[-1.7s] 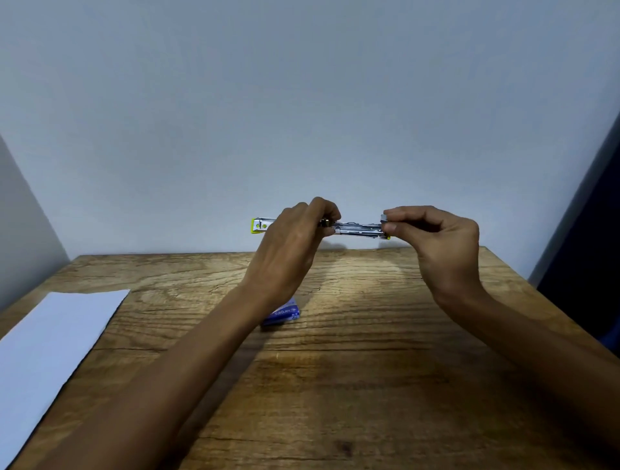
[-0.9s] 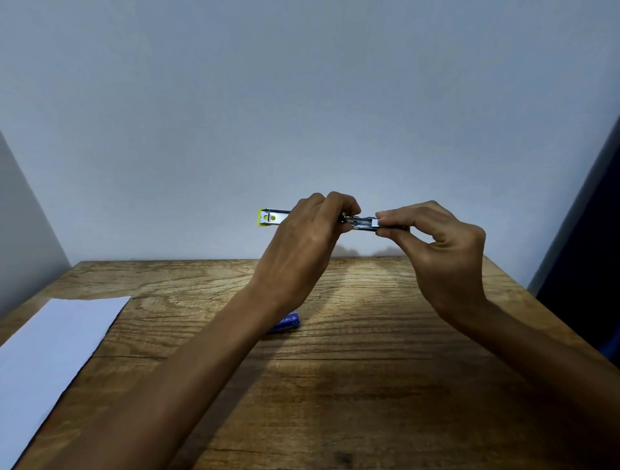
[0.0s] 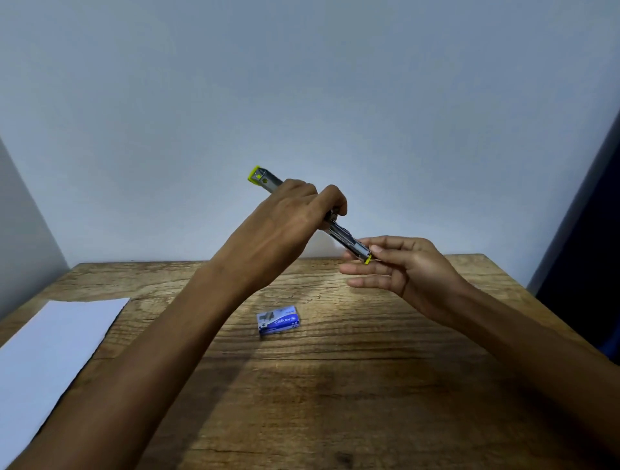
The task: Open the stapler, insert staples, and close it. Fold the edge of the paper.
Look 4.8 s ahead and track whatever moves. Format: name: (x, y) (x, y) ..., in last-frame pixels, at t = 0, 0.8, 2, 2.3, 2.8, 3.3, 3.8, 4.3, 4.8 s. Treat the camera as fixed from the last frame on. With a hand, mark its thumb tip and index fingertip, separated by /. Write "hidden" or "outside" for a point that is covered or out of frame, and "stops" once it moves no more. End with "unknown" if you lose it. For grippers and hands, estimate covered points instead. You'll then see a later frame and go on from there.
metal stapler with yellow tips: (327, 222) (345, 244) (349, 240) (355, 207) (375, 124) (379, 100) (350, 168) (332, 272) (333, 281)
left hand: (310, 218)/(336, 212) (338, 248)/(346, 217) (366, 277)/(372, 219) (380, 247)/(360, 203) (386, 153)/(379, 109) (376, 115)/(365, 99) (337, 182)/(355, 157) (315, 273)/(335, 264) (313, 269)/(321, 238)
right hand: (370, 251)/(352, 248) (375, 236)/(358, 228) (386, 215)/(374, 202) (373, 210)/(380, 171) (378, 140)/(393, 74) (378, 111)/(395, 55) (363, 189)/(360, 136) (345, 290)/(344, 265) (336, 272)/(348, 240)

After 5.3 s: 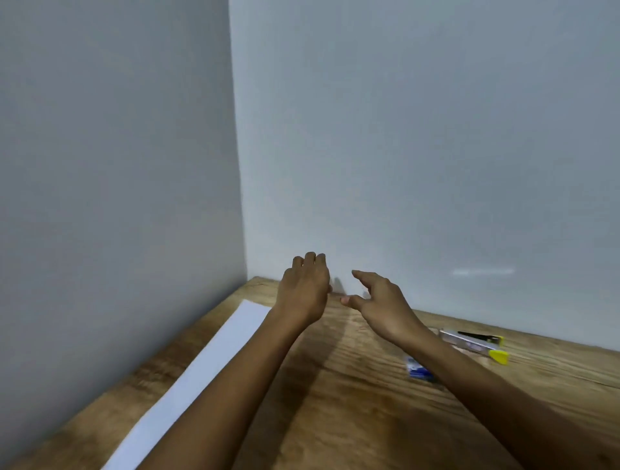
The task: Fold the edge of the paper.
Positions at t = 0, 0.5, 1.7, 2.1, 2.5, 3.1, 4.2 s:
long white sheet of paper: (194, 378) (228, 393) (449, 325) (479, 331) (497, 313) (486, 331) (489, 340)
left hand: (325, 281)/(321, 257) (243, 330)/(233, 302) (414, 269)/(392, 247) (454, 287)/(418, 242) (529, 403)/(537, 392) (481, 398)/(471, 395) (490, 431)/(501, 433)
right hand: (341, 294)/(353, 265) (254, 338)/(264, 314) (456, 301)/(467, 268) (488, 330)/(496, 304) (509, 327)/(520, 313) (502, 327)/(504, 306) (530, 417)/(507, 439)

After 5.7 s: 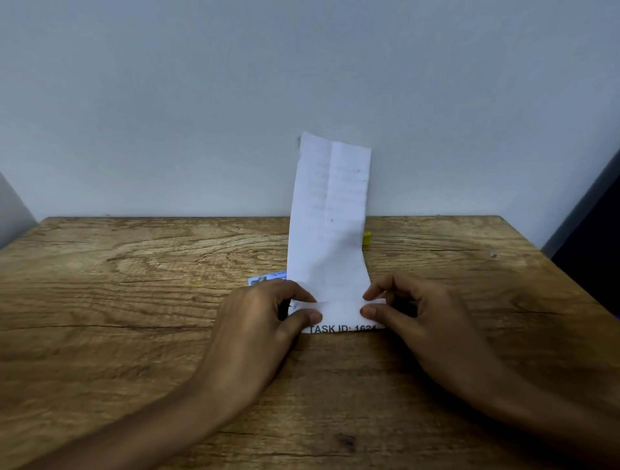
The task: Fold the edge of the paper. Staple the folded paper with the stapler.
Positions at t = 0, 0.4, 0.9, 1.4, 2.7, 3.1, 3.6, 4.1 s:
metal stapler with yellow tips: (366, 238) (366, 238) (366, 238) (366, 238) (356, 265) (338, 244) (336, 227) (337, 237)
long white sheet of paper: (328, 237) (329, 236) (327, 239) (331, 232) (216, 124) (201, 122) (217, 114) (215, 115)
left hand: (322, 310)/(320, 308) (319, 305)/(309, 318) (318, 308)/(297, 279) (335, 324)/(323, 288) (267, 226)/(250, 202) (255, 211)/(257, 198) (271, 200)/(274, 199) (265, 197)/(273, 204)
right hand: (361, 306)/(363, 300) (356, 304)/(358, 302) (357, 334)/(336, 317) (380, 378)/(364, 336) (332, 244)/(371, 229) (327, 233)/(326, 240) (335, 176)/(308, 222) (306, 245)/(309, 230)

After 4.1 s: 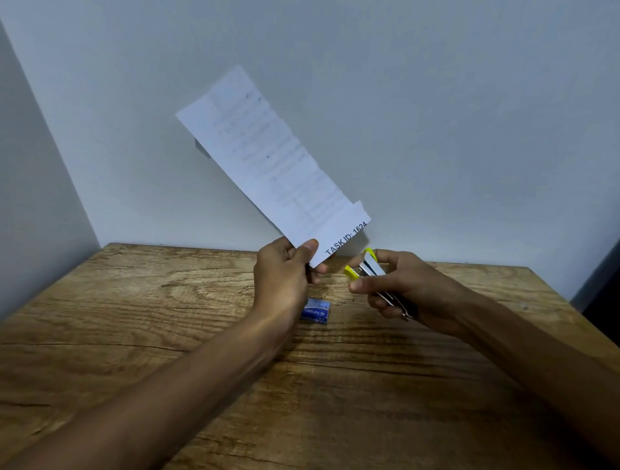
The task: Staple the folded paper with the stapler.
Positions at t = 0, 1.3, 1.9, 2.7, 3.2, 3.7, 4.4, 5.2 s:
metal stapler with yellow tips: (380, 282) (371, 296) (376, 298) (377, 304) (396, 323) (396, 318) stops
long white sheet of paper: (275, 170) (310, 178) (321, 182) (303, 174) (311, 171) (341, 185) (80, 282) (99, 318)
left hand: (311, 240)/(317, 246) (340, 262)/(322, 279) (357, 254)/(357, 262) (318, 248)/(321, 251) (331, 263)/(332, 250) (323, 274)/(324, 263) (15, 339)/(25, 321) (164, 279)/(126, 270)
right hand: (348, 286)/(348, 272) (341, 264)/(349, 291) (349, 261)/(349, 281) (356, 325)/(373, 310) (366, 324)/(366, 283) (362, 243)/(353, 239) (119, 319)/(135, 319) (195, 290)/(210, 297)

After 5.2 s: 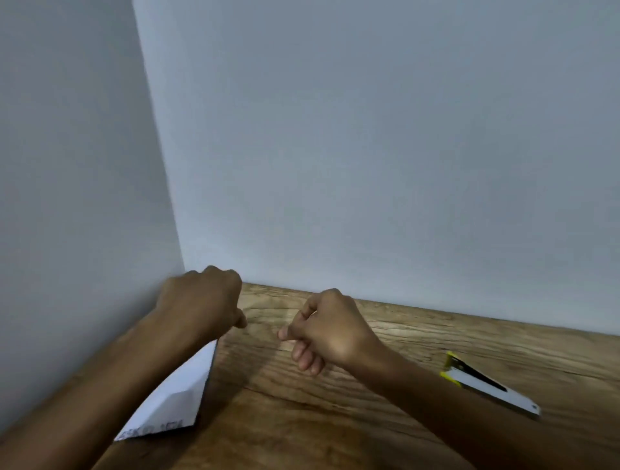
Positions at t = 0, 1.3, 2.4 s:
metal stapler with yellow tips: (487, 385) (472, 371) (424, 324)
small blue staple box: hidden (422, 353) (424, 311)
left hand: (250, 319)/(225, 310) (410, 350)/(409, 334) (412, 319)/(426, 300)
right hand: (279, 333)/(292, 342) (467, 378)/(463, 341) (432, 324)/(438, 291)

